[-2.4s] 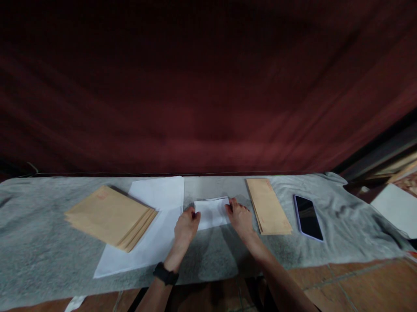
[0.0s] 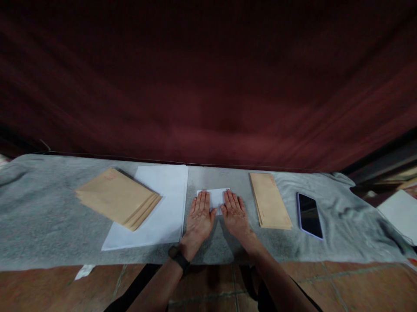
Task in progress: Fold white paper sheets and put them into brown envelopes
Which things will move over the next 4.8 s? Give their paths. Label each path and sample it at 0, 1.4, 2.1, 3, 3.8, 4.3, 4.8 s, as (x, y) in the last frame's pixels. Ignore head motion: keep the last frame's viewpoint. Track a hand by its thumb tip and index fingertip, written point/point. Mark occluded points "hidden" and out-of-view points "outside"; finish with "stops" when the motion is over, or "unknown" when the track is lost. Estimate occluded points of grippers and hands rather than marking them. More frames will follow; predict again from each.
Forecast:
folded white paper sheet: (214, 202) (215, 202) (217, 196) (219, 202) (219, 210) stops
left hand: (214, 209)/(208, 195) (210, 210)/(209, 196) (220, 213)/(214, 194) (203, 204)/(200, 197) (201, 215)/(205, 208) (224, 216)/(217, 199) (211, 215)/(207, 199)
right hand: (224, 208)/(224, 195) (230, 206)/(230, 193) (231, 198)/(230, 203) (235, 202)/(232, 204) (215, 216)/(215, 201) (222, 217)/(219, 201) (233, 215)/(234, 201)

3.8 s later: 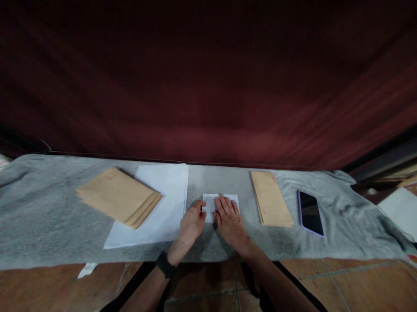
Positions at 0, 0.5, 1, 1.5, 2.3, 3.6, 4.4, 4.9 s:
left hand: (202, 214)/(206, 207) (225, 214)/(218, 197) (212, 213)/(208, 197) (216, 217)/(220, 199) (209, 215)/(208, 200) (222, 231)/(222, 210) (221, 234)/(219, 212) (216, 215)/(221, 198)
right hand: (216, 214)/(216, 200) (223, 215)/(220, 200) (234, 213)/(235, 199) (218, 216)/(218, 200) (235, 214)/(235, 200) (226, 223)/(228, 204) (227, 230)/(231, 208) (219, 215)/(219, 199)

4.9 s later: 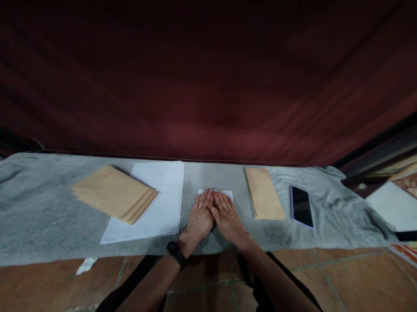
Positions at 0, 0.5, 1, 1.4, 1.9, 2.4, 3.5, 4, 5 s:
folded white paper sheet: (215, 203) (215, 203) (215, 203) (215, 196) (216, 207) (214, 209) (211, 209) (210, 210) (217, 205)
brown envelope: (113, 191) (113, 191) (113, 191) (113, 191) (113, 191) (113, 191) (113, 191) (108, 188) (179, 199)
left hand: (211, 210)/(216, 194) (209, 209)/(205, 194) (200, 217)/(209, 204) (203, 202)/(206, 202) (203, 197)/(200, 202) (199, 200)/(199, 193) (183, 197)/(178, 184) (140, 203)/(137, 200) (205, 218)/(210, 215)
right hand: (214, 210)/(214, 194) (221, 208)/(226, 192) (218, 219)/(218, 201) (230, 204)/(223, 201) (231, 197)/(231, 191) (211, 212)/(211, 198) (224, 209)/(227, 194) (216, 210)/(215, 197) (205, 205)/(201, 205)

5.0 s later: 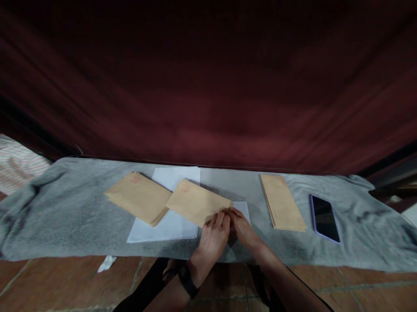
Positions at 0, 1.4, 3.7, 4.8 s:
brown envelope: (199, 204) (214, 211) (220, 219) (208, 211)
left hand: (223, 224)/(227, 221) (223, 226)/(235, 200) (226, 235)/(244, 212) (211, 222)/(227, 199)
right hand: (224, 210)/(219, 211) (238, 215)/(232, 212) unknown

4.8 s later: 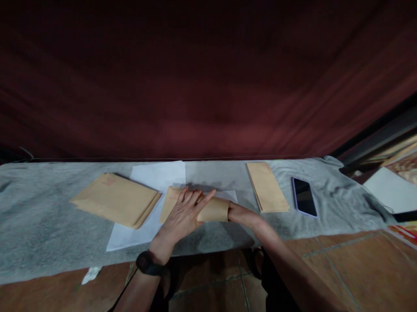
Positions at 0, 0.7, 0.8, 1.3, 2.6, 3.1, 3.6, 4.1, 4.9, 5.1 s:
folded white paper sheet: (222, 197) (217, 206) (218, 206) (230, 186) (225, 193) (228, 189) (229, 189) (229, 192) hidden hidden
brown envelope: (195, 206) (168, 203) (167, 203) (168, 203) (188, 196) (196, 194) (199, 195) (199, 194) (211, 179) (210, 184)
left hand: (200, 216)/(214, 192) (176, 209)/(182, 181) (176, 210)/(181, 181) (178, 210)/(182, 181) (195, 206)/(197, 178) (203, 203)/(206, 178) (207, 203)/(209, 178) (207, 201)/(210, 179) (220, 198)/(216, 198) (220, 200)/(215, 197)
right hand: (213, 210)/(210, 207) (226, 206)/(235, 197) (227, 205)/(234, 198) (242, 185)/(240, 183) (230, 189)/(226, 192) (225, 190)/(220, 196) (225, 194)/(223, 199) (226, 193)/(227, 188) (232, 192)/(232, 192) (228, 197)/(227, 194)

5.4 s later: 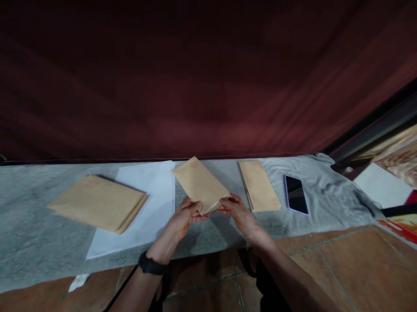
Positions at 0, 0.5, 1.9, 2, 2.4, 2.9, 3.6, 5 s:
brown envelope: (201, 184) (203, 188) (206, 193) stops
right hand: (220, 201)/(219, 199) (215, 210)/(216, 212) (207, 223)/(205, 205) (207, 224)/(205, 205) (204, 224)/(204, 205) (212, 223)/(206, 211) (218, 205)/(211, 199) (206, 213)/(199, 205)

